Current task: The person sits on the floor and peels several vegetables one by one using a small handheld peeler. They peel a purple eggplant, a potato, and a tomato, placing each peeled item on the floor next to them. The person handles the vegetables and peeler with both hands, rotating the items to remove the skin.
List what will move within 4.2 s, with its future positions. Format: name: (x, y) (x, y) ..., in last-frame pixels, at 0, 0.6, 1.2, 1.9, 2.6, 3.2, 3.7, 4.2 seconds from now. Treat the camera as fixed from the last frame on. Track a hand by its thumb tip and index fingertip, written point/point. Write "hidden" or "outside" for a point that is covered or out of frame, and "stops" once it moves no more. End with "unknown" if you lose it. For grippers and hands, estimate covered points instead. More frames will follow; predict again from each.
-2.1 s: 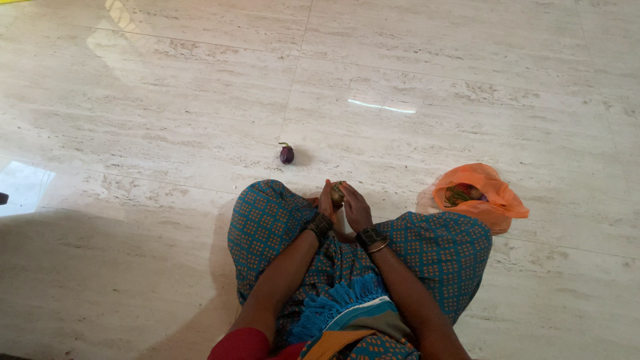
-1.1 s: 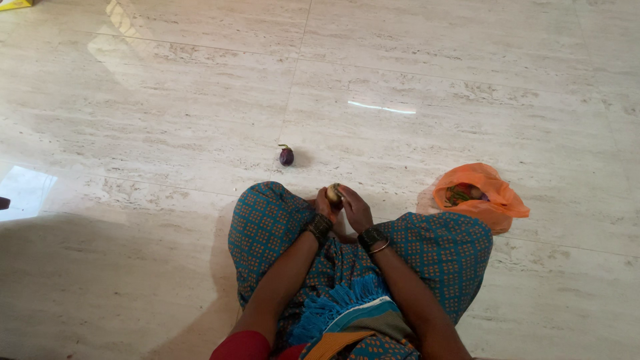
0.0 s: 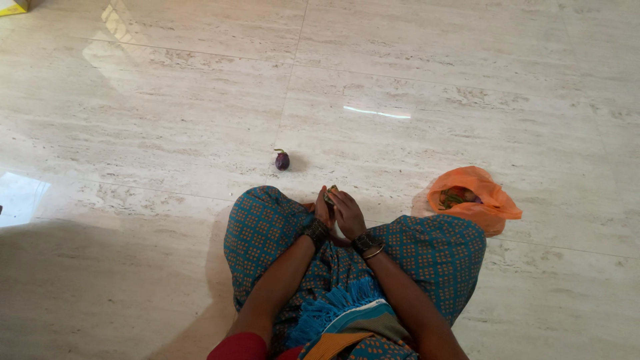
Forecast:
light brown potato: (329, 197) (324, 196) (327, 198) (331, 199) (336, 198) (343, 198) (354, 198) (348, 199)
small greenish peeler: (333, 193) (327, 201) (331, 195) (335, 195) (340, 191) (349, 189) stops
left hand: (323, 182)/(335, 188) (314, 184)/(330, 188) (318, 186)/(333, 189) (321, 186)/(337, 186) (326, 185)/(340, 185) (334, 185)/(347, 190) (366, 190)/(364, 179) outside
right hand: (336, 207)/(330, 194) (330, 211)/(325, 200) (337, 207)/(332, 195) (341, 203)/(338, 191) (345, 200)/(343, 188) (354, 194)/(351, 186) (353, 191)/(347, 186) (349, 197)/(351, 187)

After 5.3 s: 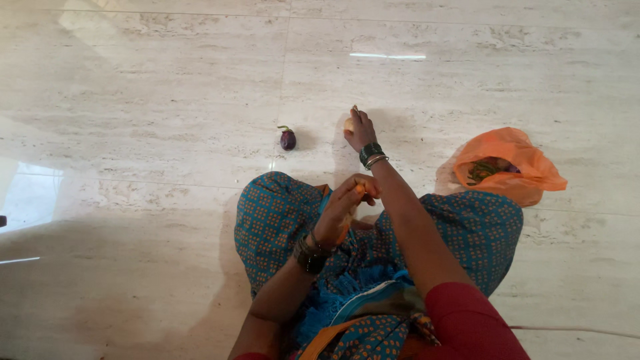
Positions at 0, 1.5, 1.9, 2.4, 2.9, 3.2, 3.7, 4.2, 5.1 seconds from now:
small greenish peeler: (355, 110) hidden hidden hidden hidden hidden (417, 166) (374, 172) (340, 197)
small purple eggplant with thin stem: hidden (509, 166) (507, 169) (505, 174) (502, 179) (463, 182) (377, 177) (345, 180) (340, 175)
left hand: (359, 189)/(372, 193) (367, 201)/(364, 200) (366, 200)/(362, 199) (366, 199)/(363, 198) (422, 188)/(426, 184) (445, 170)/(459, 179) (371, 167)/(385, 169) (338, 171)/(353, 168) (332, 169)/(344, 163)
right hand: (345, 130)/(351, 105) (514, 185)/(526, 185) (497, 164)/(522, 167) (514, 165)/(523, 176) (496, 177)/(509, 183) (458, 185)/(474, 186) (417, 170)/(421, 158) (373, 174)/(377, 163) (350, 199)/(339, 189)

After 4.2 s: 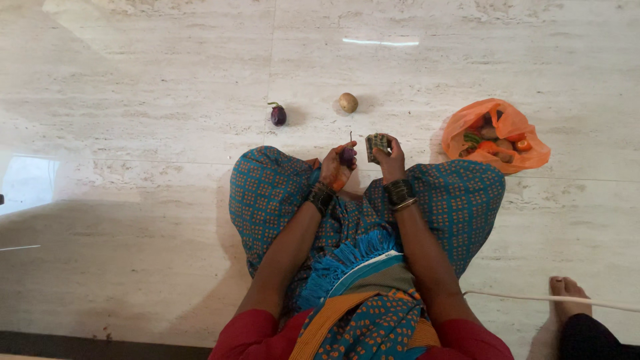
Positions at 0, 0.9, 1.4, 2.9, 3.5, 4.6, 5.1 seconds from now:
small greenish peeler: (376, 146) (342, 169) (346, 157) (344, 159) (353, 156) (342, 160) (352, 156)
left hand: (341, 147)/(355, 144) (335, 144)/(346, 139) (337, 144)/(345, 139) (338, 147)/(346, 139) (342, 147)/(350, 139) (334, 142)/(344, 135) (341, 144)/(350, 141)
right hand: (375, 148)/(379, 138) (352, 171)/(341, 160) (354, 163)/(348, 149) (352, 164)/(346, 151) (360, 158)/(357, 142) (350, 166)/(342, 154) (360, 160)/(354, 145)

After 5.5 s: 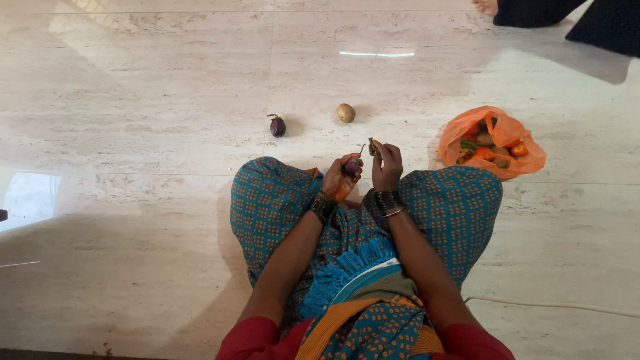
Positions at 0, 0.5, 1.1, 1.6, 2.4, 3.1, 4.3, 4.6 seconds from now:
small greenish peeler: (374, 149) (360, 153) (351, 161) (364, 151) (348, 159) (351, 154) (356, 156) (361, 158)
small purple eggplant with thin stem: (352, 166) (351, 165) (345, 161) (347, 160) (344, 152) (345, 156) (349, 155) (351, 154)
left hand: (345, 157)/(356, 156) (346, 155)/(354, 156) (338, 152)/(348, 151) (338, 149)/(351, 151) (340, 151)/(347, 147) stops
right hand: (375, 154)/(373, 140) (367, 159)/(362, 145) (357, 167)/(351, 152) (370, 157)/(368, 143) (358, 164)/(349, 152) (352, 165)/(354, 147) (357, 160)/(357, 148) (360, 159)/(361, 151)

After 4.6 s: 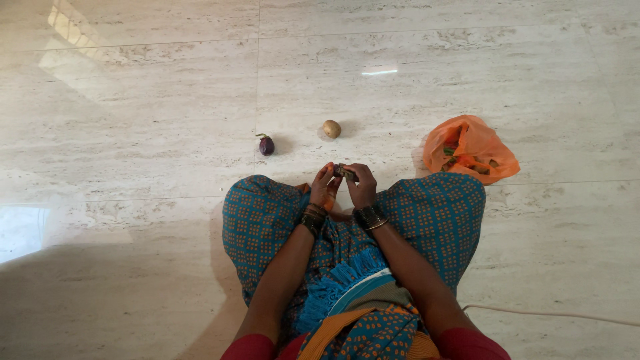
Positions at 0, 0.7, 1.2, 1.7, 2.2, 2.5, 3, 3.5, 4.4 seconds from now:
small greenish peeler: (347, 173) (342, 169) (344, 171) (349, 165) (338, 169) (333, 174) (341, 169) (336, 172) (343, 174)

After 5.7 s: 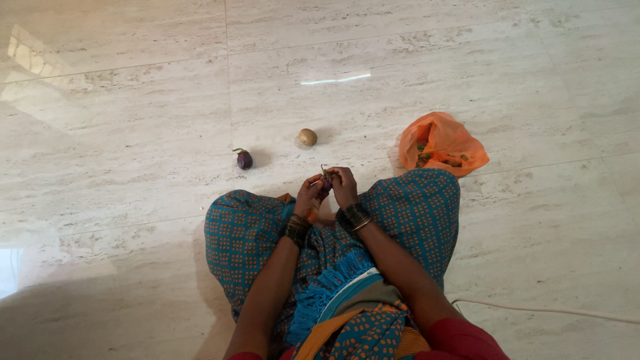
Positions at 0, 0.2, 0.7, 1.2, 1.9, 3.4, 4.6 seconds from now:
small greenish peeler: (330, 178) (325, 180) (318, 181) (324, 181) (322, 178) (318, 184) (316, 185)
small purple eggplant with thin stem: (325, 186) (323, 186) (314, 186) (319, 186) (318, 187) (302, 174) (265, 157)
left hand: (318, 182)/(319, 174) (317, 181)/(318, 171) (309, 178)/(309, 171) (321, 182)/(318, 171) (312, 177)/(312, 170) (298, 169)/(296, 161) (274, 165)/(257, 153)
right hand: (334, 176)/(330, 171) (331, 176)/(326, 173) (324, 182)/(319, 178) (330, 177)/(326, 175) (330, 175)/(328, 170) (322, 184)/(318, 180) (322, 186)/(318, 182)

